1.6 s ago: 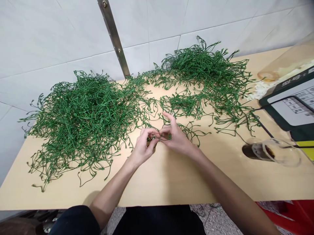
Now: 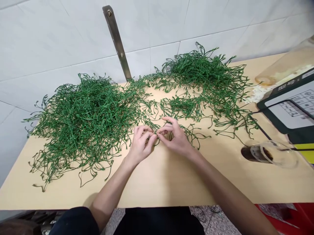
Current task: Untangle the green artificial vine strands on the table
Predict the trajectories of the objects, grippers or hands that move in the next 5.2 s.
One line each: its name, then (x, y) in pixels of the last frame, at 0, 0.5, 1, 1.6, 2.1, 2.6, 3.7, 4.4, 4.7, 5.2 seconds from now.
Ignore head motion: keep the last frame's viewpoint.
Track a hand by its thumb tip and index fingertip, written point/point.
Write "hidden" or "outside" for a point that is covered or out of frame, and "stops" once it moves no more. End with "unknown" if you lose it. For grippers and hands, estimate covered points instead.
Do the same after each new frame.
left hand: (155, 136)/(155, 139) (153, 134)/(157, 130) (150, 132)/(151, 131) (155, 134)/(155, 130) (153, 137)/(155, 138) (153, 138)/(149, 139) (154, 132)/(145, 130) (152, 132)/(141, 133) (157, 134)/(146, 138) (154, 132)/(141, 136)
right hand: (158, 134)/(161, 119) (157, 133)/(162, 119) (159, 131)/(163, 120) (165, 130)/(169, 118) (164, 132)/(163, 123) (160, 135)/(156, 131) (157, 134)/(158, 135) (157, 137)/(160, 138) (156, 140)/(154, 129) (157, 135)/(162, 129)

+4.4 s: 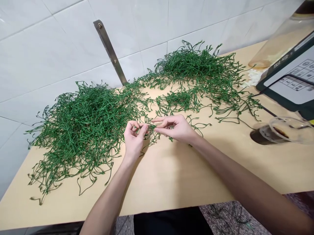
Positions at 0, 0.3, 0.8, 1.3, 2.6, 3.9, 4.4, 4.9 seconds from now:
left hand: (149, 125)/(138, 129) (154, 127)/(143, 132) (151, 125)/(139, 131) (154, 129)/(145, 127) (149, 128)/(141, 122) (155, 128)/(149, 125) (150, 126)/(138, 112) (152, 130)/(145, 120)
right hand: (154, 130)/(159, 132) (154, 134)/(151, 123) (154, 127)/(160, 122) (155, 126)/(162, 120) (153, 130)/(162, 123) (155, 128)/(164, 121) stops

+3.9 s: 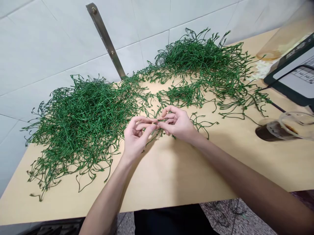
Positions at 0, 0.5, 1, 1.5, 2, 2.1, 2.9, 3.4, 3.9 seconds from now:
small tangle of green vine strands: (156, 129) (155, 128) (155, 124) (155, 127) (153, 125) (153, 124) (166, 127) (162, 127) (162, 117)
left hand: (155, 124)/(148, 122) (150, 123)/(137, 108) (152, 126)/(145, 116) (151, 122)/(143, 116) (150, 123)/(140, 115) (148, 122)/(139, 116) (164, 135)/(161, 124) (138, 116)/(131, 113) (142, 118)/(138, 118)
right hand: (155, 125)/(164, 117) (154, 125)/(164, 117) (155, 121)/(165, 117) (153, 126)/(160, 119) (154, 122)/(161, 116) (155, 120)/(162, 114) (169, 115)/(169, 111) (157, 116)/(166, 113) (167, 106)/(171, 104)

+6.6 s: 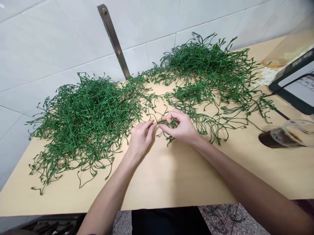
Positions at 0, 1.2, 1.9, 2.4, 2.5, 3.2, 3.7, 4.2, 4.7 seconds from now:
left hand: (155, 125)/(157, 122) (156, 125)/(160, 132) (156, 124)/(160, 118) (143, 120)/(140, 110) (145, 121)/(143, 110) (166, 130)/(160, 130) (160, 126)/(151, 123) (158, 125)/(157, 125) (165, 131)/(162, 127)
right hand: (162, 125)/(171, 125) (160, 125)/(173, 121) (160, 123)/(174, 118) (158, 121)/(164, 118) (159, 121)/(162, 118) (159, 121)/(161, 119) (160, 121)/(160, 118) (162, 125)/(158, 124) (164, 124)/(161, 124)

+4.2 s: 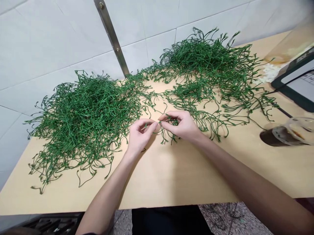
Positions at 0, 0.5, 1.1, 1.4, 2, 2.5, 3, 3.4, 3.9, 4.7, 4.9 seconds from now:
left hand: (158, 123)/(156, 124) (165, 130)/(162, 125) (157, 124)/(155, 121) (158, 125)/(156, 123) (153, 123)/(156, 122) (153, 123)/(154, 117) (159, 128)/(161, 119) (155, 126)/(150, 118) (156, 123)/(141, 118) (158, 128)/(163, 121) (161, 130)/(164, 122)
right hand: (162, 123)/(158, 122) (164, 122)/(161, 122) (161, 123)/(159, 124) (160, 121)/(160, 124) (160, 124)/(160, 125) (161, 123)/(157, 123) (162, 124)/(155, 124) (158, 126)/(157, 128) (158, 128)/(160, 133) (160, 126)/(165, 130) (160, 126)/(163, 130)

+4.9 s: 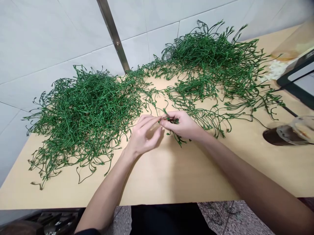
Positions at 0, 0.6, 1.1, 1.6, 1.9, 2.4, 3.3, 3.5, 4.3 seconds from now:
left hand: (161, 127)/(164, 119) (155, 124)/(161, 120) (158, 124)/(161, 120) (155, 125)/(154, 130) (136, 113)/(126, 102) (168, 130)/(168, 132) (159, 121)/(159, 124) (163, 125)/(161, 125) (163, 126)/(161, 119)
right hand: (160, 124)/(164, 127) (159, 122)/(163, 127) (159, 122)/(161, 126) (161, 124)/(161, 126) (162, 117)/(163, 115) (160, 115)/(163, 117) (160, 121)/(160, 118) (160, 122)/(161, 116) (162, 123)/(168, 109)

